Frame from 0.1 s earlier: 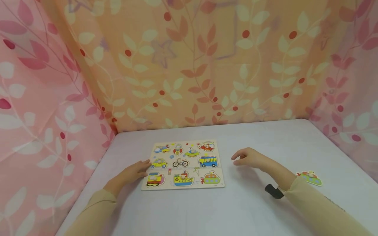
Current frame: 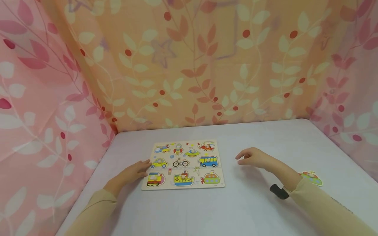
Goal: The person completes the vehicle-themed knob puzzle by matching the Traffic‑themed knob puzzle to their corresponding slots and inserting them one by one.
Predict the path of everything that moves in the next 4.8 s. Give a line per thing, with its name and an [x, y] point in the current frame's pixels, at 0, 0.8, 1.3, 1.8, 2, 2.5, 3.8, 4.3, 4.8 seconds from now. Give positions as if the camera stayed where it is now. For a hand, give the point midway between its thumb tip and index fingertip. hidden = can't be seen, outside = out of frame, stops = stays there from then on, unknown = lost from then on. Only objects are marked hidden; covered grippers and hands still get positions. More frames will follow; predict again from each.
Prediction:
green submarine puzzle piece: [312, 178] [312, 178] [312, 178] [312, 178] [312, 178] [312, 178] [309, 178] [295, 170] [283, 167]
right hand: [237, 163] [260, 162] [274, 164] [288, 167] [293, 168] [309, 172] [311, 177] [295, 168] [282, 165]

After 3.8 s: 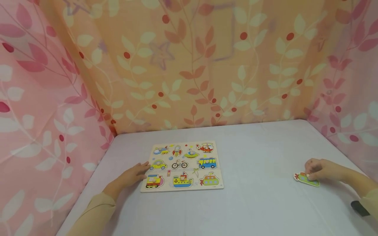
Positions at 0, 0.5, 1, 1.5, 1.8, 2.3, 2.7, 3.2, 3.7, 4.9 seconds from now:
green submarine puzzle piece: [307, 179] [293, 171] [281, 168] [268, 167] [260, 167] [249, 168] [240, 169] [235, 171] [229, 174] hidden
right hand: [309, 178] [294, 169] [281, 166] [269, 165] [260, 165] [248, 166] [240, 168] [234, 170] [228, 173] unknown

